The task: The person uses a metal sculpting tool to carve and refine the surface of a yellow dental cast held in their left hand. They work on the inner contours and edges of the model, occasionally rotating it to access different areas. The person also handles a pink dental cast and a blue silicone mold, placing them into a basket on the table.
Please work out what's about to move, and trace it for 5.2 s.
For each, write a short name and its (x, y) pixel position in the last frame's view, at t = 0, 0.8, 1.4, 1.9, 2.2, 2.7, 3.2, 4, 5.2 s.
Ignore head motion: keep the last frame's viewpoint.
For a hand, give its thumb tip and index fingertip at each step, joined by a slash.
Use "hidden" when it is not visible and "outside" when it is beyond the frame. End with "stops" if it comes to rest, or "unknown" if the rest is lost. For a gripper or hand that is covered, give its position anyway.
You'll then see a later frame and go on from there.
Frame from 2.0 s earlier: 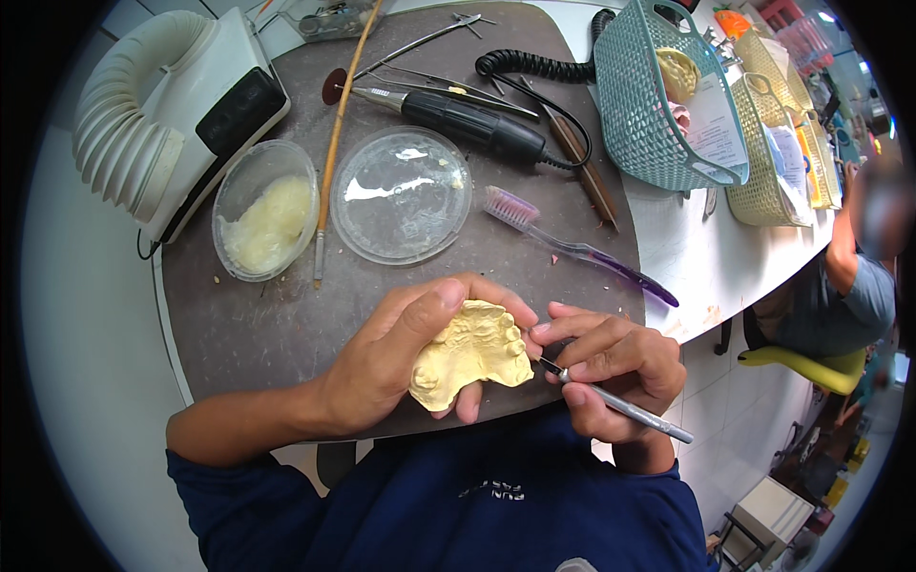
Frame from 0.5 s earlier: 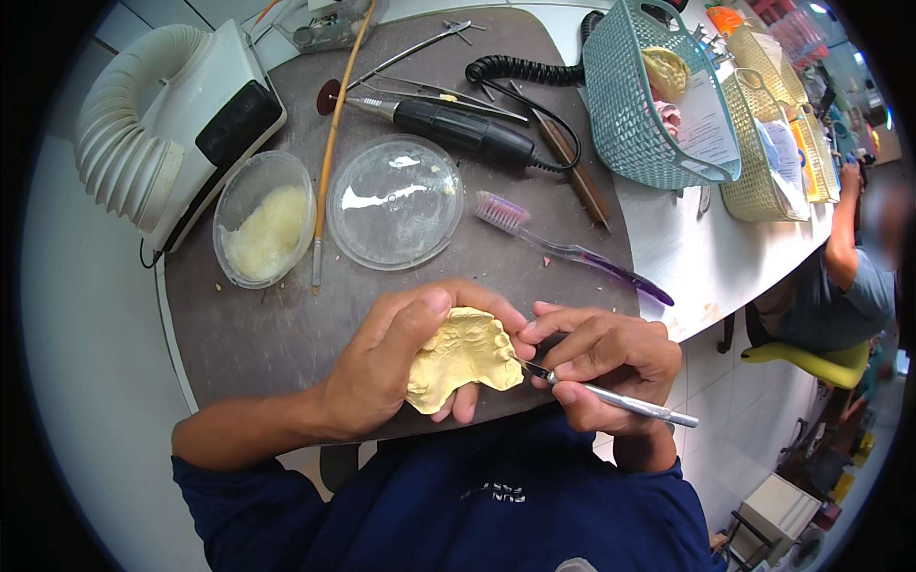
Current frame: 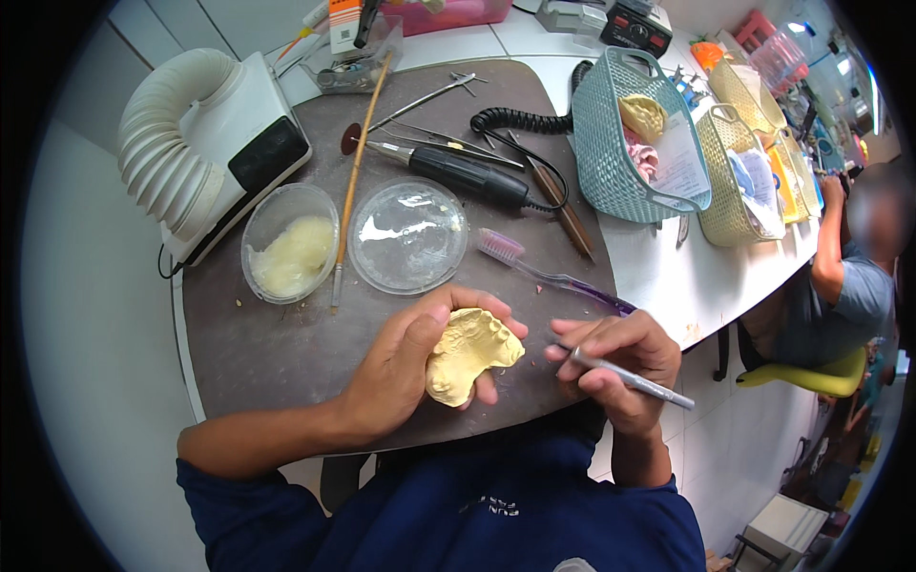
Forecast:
pale yellow dental cast: (469, 353) (473, 331) (461, 325) (462, 332) (467, 333) (473, 334) (474, 337) (474, 338) (428, 284)
metal sculpting knife: (627, 376) (470, 283) (470, 283) (470, 283) (469, 261) (537, 368) (536, 385) (535, 383) (551, 305)
purple toothbrush: (558, 279) (569, 279) (661, 265) (553, 260) (561, 265) stops
left hand: (455, 299)/(502, 310) (442, 296)/(509, 281) (423, 289)/(504, 276) (431, 295)/(499, 283) (437, 295)/(504, 283) (446, 316)/(505, 284) (447, 332)/(501, 283) (446, 330)/(503, 286) (412, 307)/(413, 234)
right hand: (573, 377)/(588, 353) (591, 295)/(600, 277) (683, 289)/(668, 267) (575, 273)/(569, 239) (556, 291)/(529, 254) (547, 360)/(571, 345) (531, 367)/(552, 357) (521, 363)/(540, 356) (568, 343)/(577, 326)

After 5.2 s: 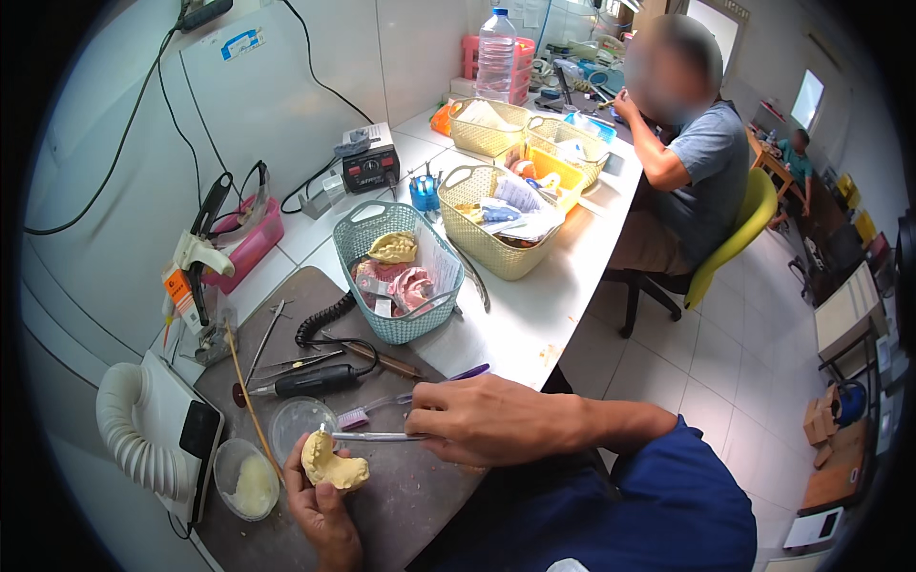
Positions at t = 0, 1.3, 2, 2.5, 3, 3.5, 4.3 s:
pale yellow dental cast: (331, 463) (388, 445) (409, 427) (399, 426) (399, 432) stops
metal sculpting knife: (384, 436) (469, 418) (426, 401) (407, 408) (434, 473) (441, 467) (441, 466)
left hand: (323, 482)/(307, 438) (361, 456)/(362, 417) (386, 445)/(380, 405) (407, 458)/(374, 405) (409, 459)/(378, 400) (411, 463)/(375, 403) (406, 468)/(375, 409)
right hand: (434, 444)/(429, 431) (458, 469)/(456, 435) (446, 440)/(448, 402) (498, 426)/(453, 380) (444, 469)/(439, 455) (447, 469)/(444, 462) (444, 470)/(439, 467)

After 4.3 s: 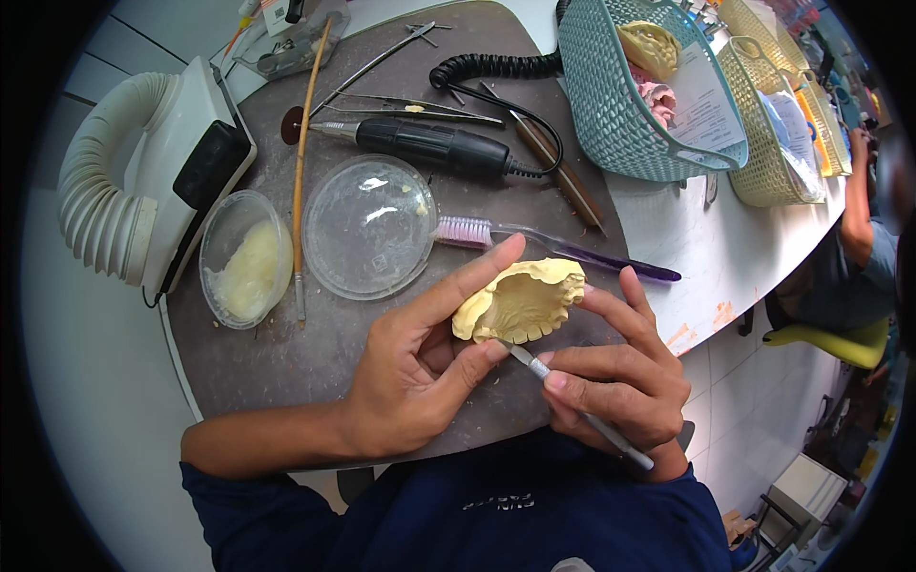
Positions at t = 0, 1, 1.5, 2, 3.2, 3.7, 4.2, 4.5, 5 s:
pale yellow dental cast: (520, 300) (518, 309) (517, 308) (521, 310) (451, 352) (415, 371) (415, 356) (404, 358) (418, 327)
metal sculpting knife: (578, 406) (585, 405) (594, 405) (587, 402) (627, 295) (659, 341) (655, 339) (645, 327) (655, 332)
purple toothbrush: (558, 246) (558, 246) (558, 246) (558, 246) (549, 234) (551, 285) (553, 328) (538, 295) (568, 241)
left hand: (503, 353)/(511, 240) (503, 357)/(516, 241) (503, 357)/(512, 246) (504, 361)/(529, 254) (380, 351)/(430, 299) (300, 352)/(438, 309) (308, 375)/(411, 291) (309, 381)/(380, 282) (321, 329)/(387, 269)
right hand: (544, 378)/(552, 383) (548, 383)/(555, 378) (550, 383)/(563, 379) (546, 389)/(555, 382) (613, 276)/(599, 243) (601, 322)/(577, 279) (613, 336)/(586, 304) (617, 302)/(582, 267) (566, 339)/(585, 274)

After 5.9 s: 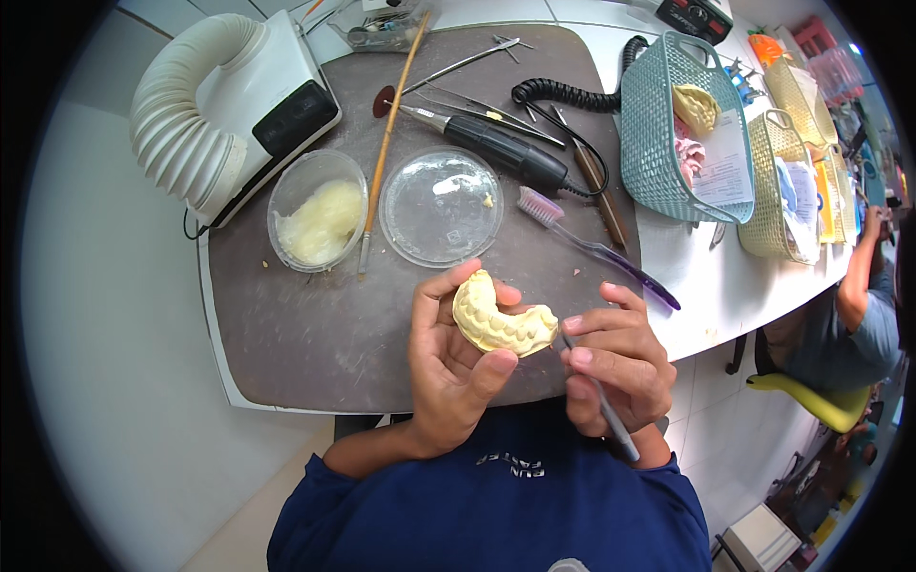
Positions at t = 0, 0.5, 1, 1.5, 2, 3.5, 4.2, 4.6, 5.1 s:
pale yellow dental cast: (498, 319) (492, 319) (487, 317) (487, 312) (494, 316) (503, 357) (500, 364) (499, 363) (493, 355)
metal sculpting knife: (601, 398) (578, 406) (576, 399) (584, 407) (603, 380) (613, 410) (607, 407) stops
left hand: (518, 355)/(470, 260) (509, 358)/(466, 261) (496, 351)/(467, 262) (474, 340)/(465, 257) (507, 356)/(460, 281) (537, 395)/(525, 313) (535, 398)/(527, 332) (532, 393)/(523, 340) (530, 386)/(511, 326)
right hand: (563, 377)/(577, 358) (532, 386)/(553, 373) (530, 384)/(544, 371) (531, 379)/(557, 367) (546, 372)/(565, 344) (557, 406)/(576, 397) (554, 403)/(575, 399) (557, 399)/(573, 399) (549, 402)/(569, 389)

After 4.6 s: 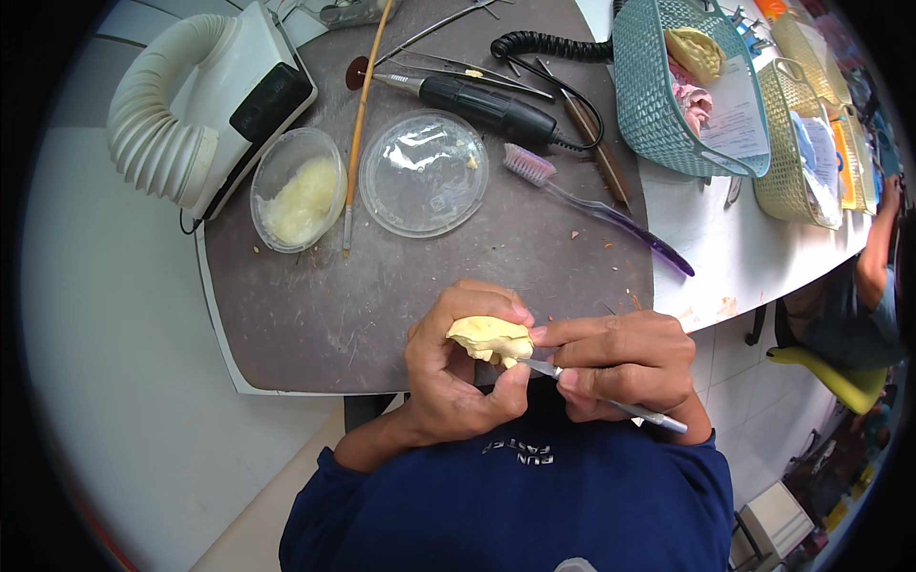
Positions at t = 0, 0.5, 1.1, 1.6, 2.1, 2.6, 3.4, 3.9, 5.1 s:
pale yellow dental cast: (491, 339) (482, 330) (483, 325) (470, 344) (446, 288) (455, 279) (459, 287) (434, 294) (491, 288)
metal sculpting knife: (601, 396) (595, 395) (578, 394) (667, 368) (563, 238) (554, 239) stops
purple toothbrush: (600, 212) (600, 212) (600, 212) (600, 212) (600, 212) (592, 204) (573, 270) (599, 204) (612, 221)
left hand: (529, 371)/(514, 313) (525, 364)/(501, 298) (524, 355)/(505, 283) (489, 364)/(487, 319) (495, 318)/(444, 218) (502, 310)/(448, 222) (510, 316)/(448, 229) (471, 331)/(389, 233) (381, 316)/(410, 272)
right hand: (556, 378)/(573, 378) (546, 381)/(567, 367) (537, 380)/(553, 371) (590, 317)/(601, 302) (602, 290)/(605, 247) (631, 227)/(626, 194) (616, 295)/(597, 271) (606, 271)/(599, 238) (541, 339)/(536, 303)

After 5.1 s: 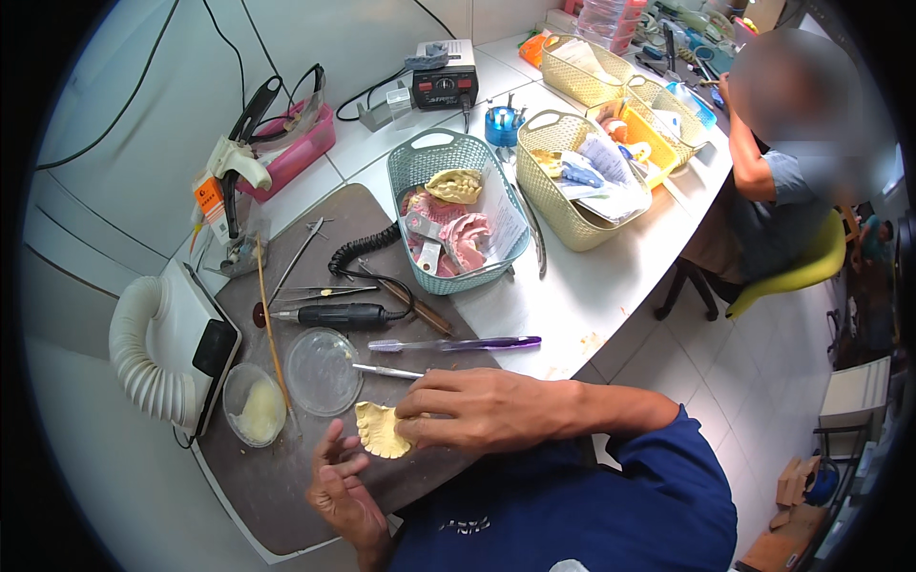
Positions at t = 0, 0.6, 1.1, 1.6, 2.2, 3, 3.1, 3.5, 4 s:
pale yellow dental cast: (381, 429) (448, 321) (607, 180) (565, 124) (551, 141) (548, 147) (547, 152) (533, 147) (500, 135)
darker yellow dental cast: (545, 162) (545, 162) (545, 162) (545, 162) (545, 162) (537, 159) (541, 162) (532, 162) (511, 161)
left hand: (332, 469)/(342, 438) (360, 465)/(326, 436) (348, 497)/(323, 474) (344, 488)/(324, 473) (337, 485)/(327, 472) (357, 487)/(337, 471) (357, 482)/(341, 468) (375, 489)/(358, 465) (348, 431)/(369, 400)
right hand: (432, 447)/(412, 427) (483, 341)/(471, 314) (644, 216)/(638, 185) (575, 138)/(583, 126) (559, 151)/(568, 138) (551, 145)/(564, 140) (560, 156)/(564, 150) (562, 136)/(568, 129) (549, 169)/(543, 141)

